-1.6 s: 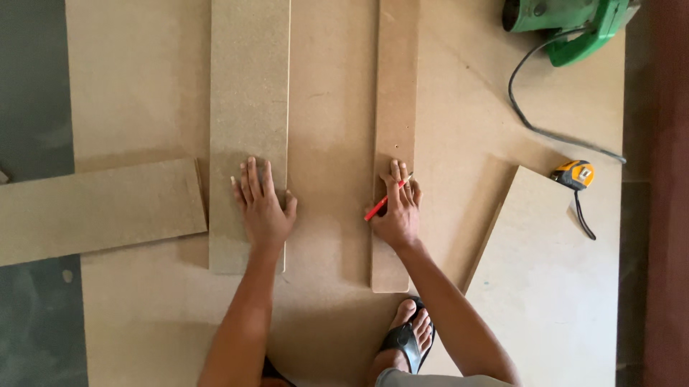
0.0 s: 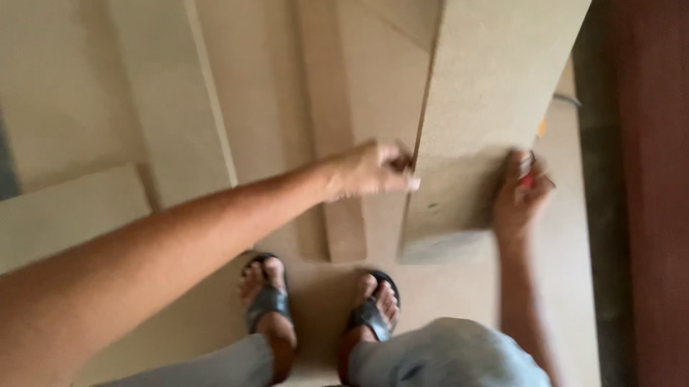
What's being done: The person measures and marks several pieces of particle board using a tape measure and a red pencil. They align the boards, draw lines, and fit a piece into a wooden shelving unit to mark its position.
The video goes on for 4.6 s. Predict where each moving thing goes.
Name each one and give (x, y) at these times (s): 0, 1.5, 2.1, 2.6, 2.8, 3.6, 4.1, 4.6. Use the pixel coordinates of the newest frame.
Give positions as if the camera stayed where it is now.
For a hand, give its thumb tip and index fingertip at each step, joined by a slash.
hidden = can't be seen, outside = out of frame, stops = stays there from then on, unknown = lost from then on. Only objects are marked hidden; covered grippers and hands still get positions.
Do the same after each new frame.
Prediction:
short rectangular particle board: (490, 108) (232, 68) (239, 59) (231, 51) stops
yellow and black tape measure: (540, 129) (540, 129) (540, 129) (480, 112) (383, 108) (185, 135) (160, 147) (144, 159)
red pencil: (526, 177) (322, 154) (470, 82) (416, 88) (390, 92) (358, 81) (398, 82) (424, 74)
left hand: (417, 179)/(407, 173) (239, 114)/(253, 120) (233, 110)/(248, 109) (295, 124)/(306, 133) (328, 107)/(341, 107) (174, 132)/(156, 97) (165, 133)/(147, 96) (270, 88)/(264, 80)
right hand: (513, 154)/(515, 156) (298, 163)/(321, 126) (460, 80)/(472, 74) (457, 84)/(462, 89) (372, 84)/(376, 85) (347, 70)/(339, 66) (394, 74)/(386, 70) (420, 63)/(413, 60)

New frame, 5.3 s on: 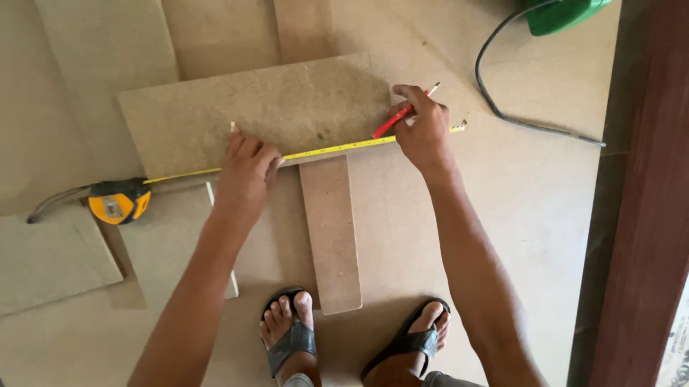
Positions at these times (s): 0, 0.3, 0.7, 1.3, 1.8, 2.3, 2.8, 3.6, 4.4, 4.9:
yellow and black tape measure: (118, 201) (87, 212) (70, 214) (78, 209) (78, 218) (81, 216) (93, 205) (98, 203) (95, 207) (94, 208)
red pencil: (404, 113) (381, 113) (387, 148) (378, 167) (386, 165) stops
left hand: (279, 162)/(276, 160) (269, 165)/(265, 164) (259, 169)/(254, 167) (268, 176)/(263, 174) (271, 176)/(265, 174) (266, 179)/(260, 178) (268, 178)/(262, 177) (268, 178)/(264, 176) (271, 178)/(264, 174) (300, 169)/(294, 167)
right hand: (399, 111)/(395, 86) (369, 116)/(371, 98) (368, 148)/(367, 133) (376, 167)/(367, 154) (387, 168)/(374, 157) (383, 165)/(372, 154) stops

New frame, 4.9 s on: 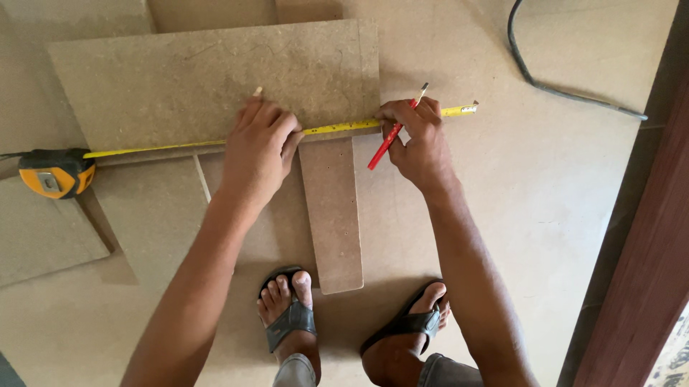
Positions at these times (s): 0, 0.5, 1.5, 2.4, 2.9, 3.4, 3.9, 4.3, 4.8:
red pencil: (398, 127) (397, 127) (393, 154) (392, 140) (431, 137) (426, 138) (399, 140) (393, 141) (393, 141)
right hand: (391, 124)/(383, 114) (389, 124)/(382, 113) (370, 134)/(366, 129) (365, 135)/(366, 131) (401, 131)/(396, 124) (398, 133)/(392, 125) (374, 138)/(367, 127) (369, 139)/(364, 129) (368, 139)/(363, 129)

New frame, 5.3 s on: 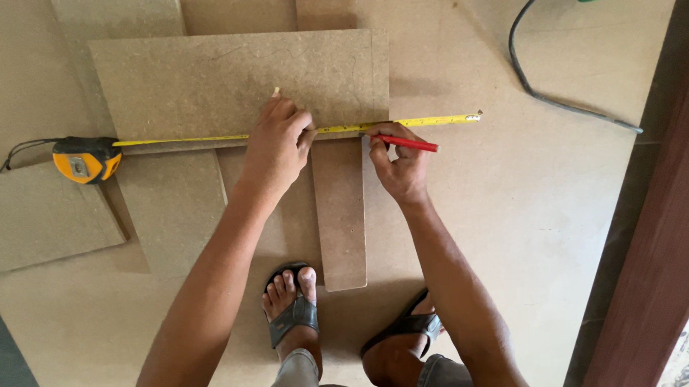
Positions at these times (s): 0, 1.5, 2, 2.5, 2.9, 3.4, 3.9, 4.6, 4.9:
short rectangular particle board: (247, 89) (247, 89) (247, 89) (252, 79) (251, 84) (253, 92) (228, 124) (265, 103) (265, 103)
yellow and black tape measure: (86, 160) (84, 161) (78, 161) (71, 116) (71, 39) (56, 79) (15, 116) (68, 71) (69, 65)
red pencil: (403, 142) (412, 144) (399, 139) (403, 105) (405, 62) (398, 57) (365, 86) (414, 64) (418, 54)
left hand: (310, 128)/(307, 129) (313, 127)/(307, 127) (287, 140)/(274, 118) (111, 131)/(74, 92) (102, 59)/(85, 15) (191, 72)/(161, 37) (193, 91)/(171, 56) (270, 64)/(263, 40) (306, 51)/(303, 39)
right hand: (377, 141)/(372, 132) (389, 137)/(382, 127) (385, 125)/(386, 118) (393, 92)/(387, 88) (396, 51)/(393, 41) (390, 45)/(385, 36) (356, 67)/(354, 57) (406, 50)/(401, 41) (409, 42)/(403, 34)

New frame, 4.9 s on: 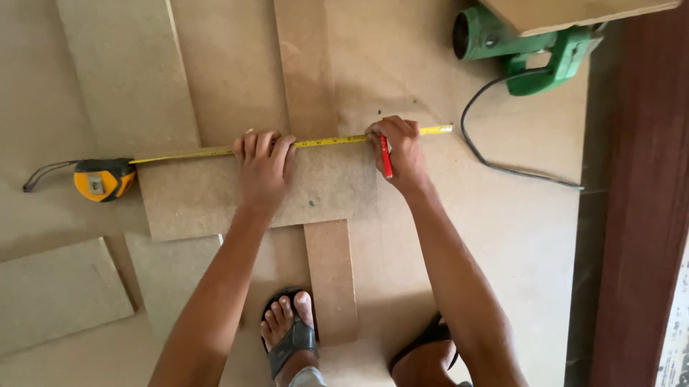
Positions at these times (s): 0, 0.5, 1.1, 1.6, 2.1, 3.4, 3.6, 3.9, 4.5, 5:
yellow and black tape measure: (103, 180) (113, 171) stops
red pencil: (384, 147) (385, 147) (386, 147) (386, 148) (387, 148) (387, 145) (407, 146) (388, 158) stops
right hand: (377, 138)/(371, 134) (375, 134)/(371, 132) (375, 134)/(372, 131) (374, 134)/(372, 131) (375, 134)/(372, 131) (380, 136)/(372, 127) (397, 132)/(386, 118) (371, 152)/(368, 142) (366, 150)/(361, 140) (367, 150)/(362, 142)

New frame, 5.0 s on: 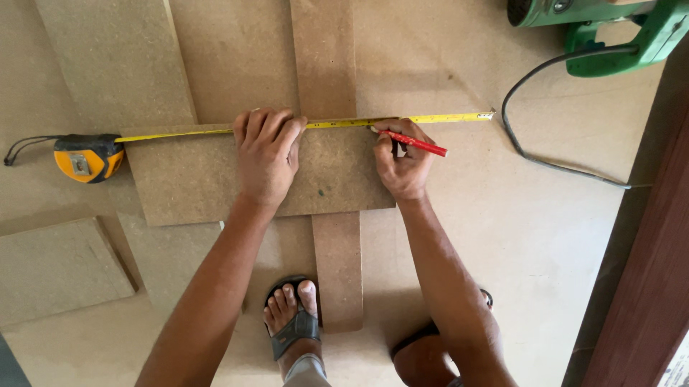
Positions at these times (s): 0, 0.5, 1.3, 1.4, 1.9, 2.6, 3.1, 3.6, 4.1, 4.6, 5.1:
yellow and black tape measure: (88, 158) (88, 159) (89, 158) (88, 158) (88, 157) (86, 158) (78, 169) (68, 144) (30, 154) (113, 88) (93, 105)
red pencil: (410, 141) (411, 140) (411, 141) (411, 140) (414, 141) (413, 141) (437, 193) (443, 207) (472, 169) (460, 162) (454, 166)
left hand: (297, 131)/(301, 122) (295, 133)/(301, 122) (297, 132)/(302, 122) (300, 130)/(302, 122) (301, 129)/(302, 123) (296, 133)/(302, 122) (300, 131)/(302, 123) (85, 142)/(78, 134) (58, 158)/(9, 145) (138, 89)/(94, 55) (318, 219)/(315, 167)
right hand: (387, 135)/(382, 126) (388, 136)/(381, 126) (387, 136)/(381, 127) (387, 135)/(381, 125) (389, 136)/(382, 129) (390, 135)/(383, 126) (412, 182)/(408, 175) (419, 193)/(415, 186) (456, 187)/(458, 194) (448, 179)/(463, 176) (392, 172)/(398, 157)

